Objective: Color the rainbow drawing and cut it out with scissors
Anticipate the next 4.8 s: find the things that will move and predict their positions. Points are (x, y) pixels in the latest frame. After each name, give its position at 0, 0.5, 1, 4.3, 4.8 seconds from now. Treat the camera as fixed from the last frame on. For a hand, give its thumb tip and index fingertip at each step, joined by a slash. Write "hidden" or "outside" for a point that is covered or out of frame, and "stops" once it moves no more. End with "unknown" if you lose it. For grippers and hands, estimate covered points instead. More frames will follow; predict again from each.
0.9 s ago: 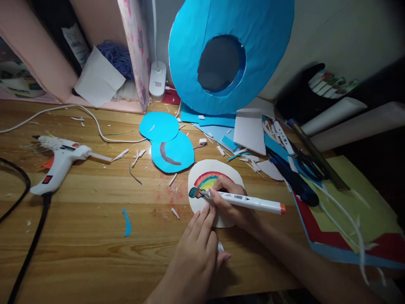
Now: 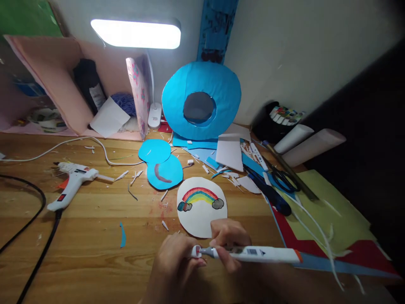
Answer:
white marker with orange end: (252, 253) (217, 199) (216, 203) hidden hidden
left hand: (203, 256)/(198, 255) (201, 251)/(200, 245) (204, 251)/(201, 239) unknown
right hand: (215, 244)/(221, 250) (192, 195)/(200, 202) (190, 196)/(198, 203) (283, 103)/(285, 102) (309, 77)/(308, 80)

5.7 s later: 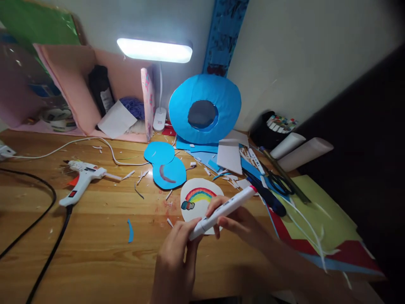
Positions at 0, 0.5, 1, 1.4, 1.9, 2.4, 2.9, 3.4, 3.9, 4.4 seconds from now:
white marker with pink end: (223, 212) (235, 226) (283, 192) (216, 211) stops
white cap of pink marker: (195, 232) (206, 245) (207, 294) (210, 254) stops
left hand: (198, 236)/(203, 225) (213, 247)/(212, 241) (208, 300)/(204, 287) (209, 255)/(207, 249) (212, 257)/(207, 253) (211, 257)/(206, 251) stops
right hand: (220, 222)/(209, 217) (211, 239)/(214, 238) (249, 179)/(249, 184) (193, 205)/(195, 202) (193, 208)/(194, 204) stops

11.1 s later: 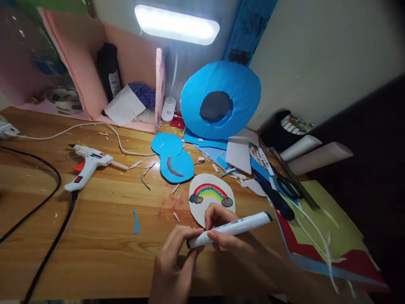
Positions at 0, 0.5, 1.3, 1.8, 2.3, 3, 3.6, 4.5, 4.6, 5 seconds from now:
white marker with dark gray end: (230, 230) (235, 236) (229, 217) (227, 219) (228, 217) (232, 216) (229, 216) (234, 214) (236, 213) (237, 211)
white cap of gray marker: (197, 241) (201, 245) (214, 246) stops
left hand: (202, 244)/(205, 234) (209, 248)/(212, 240) (217, 248)/(210, 246) stops
right hand: (213, 236)/(213, 229) (219, 246)/(217, 237) (205, 209)/(204, 203) (205, 210)/(203, 202) (205, 209)/(204, 202) (207, 208)/(208, 202) (206, 208)/(206, 202) (210, 205)/(211, 203) (211, 205)/(212, 204) (213, 202)/(215, 204)

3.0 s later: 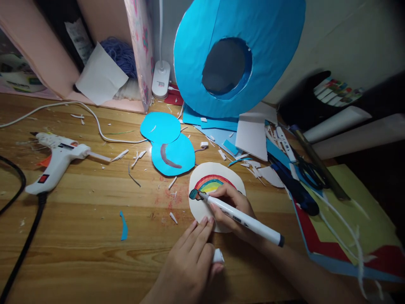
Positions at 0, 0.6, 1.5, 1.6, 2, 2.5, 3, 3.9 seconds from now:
white marker with dark gray end: (243, 220) (239, 220) (246, 218) (249, 218) (250, 215) (273, 188) (275, 189) (285, 180)
left hand: (221, 259)/(213, 255) (219, 259)/(213, 255) (219, 261)/(213, 256) (219, 260)/(213, 256) (220, 262)/(214, 257) (217, 257)/(219, 240) stops
right hand: (210, 207)/(211, 200) (209, 209)/(208, 201) (214, 205)/(216, 202) (216, 206)/(217, 204) (218, 202)/(220, 203) (237, 183)/(240, 181) (241, 186)/(253, 196) (250, 181)/(263, 191)

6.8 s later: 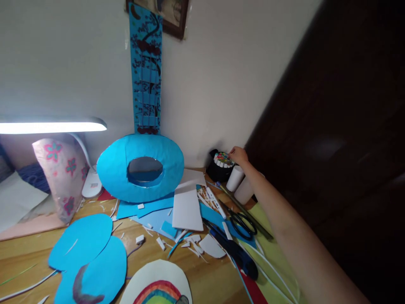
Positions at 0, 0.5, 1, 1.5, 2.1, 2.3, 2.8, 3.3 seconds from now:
white marker with yellow end: hidden (225, 157) (211, 298) outside outside hidden outside outside
right hand: (228, 153)/(230, 152) (222, 157)/(223, 157) (230, 252)/(228, 241) outside unknown

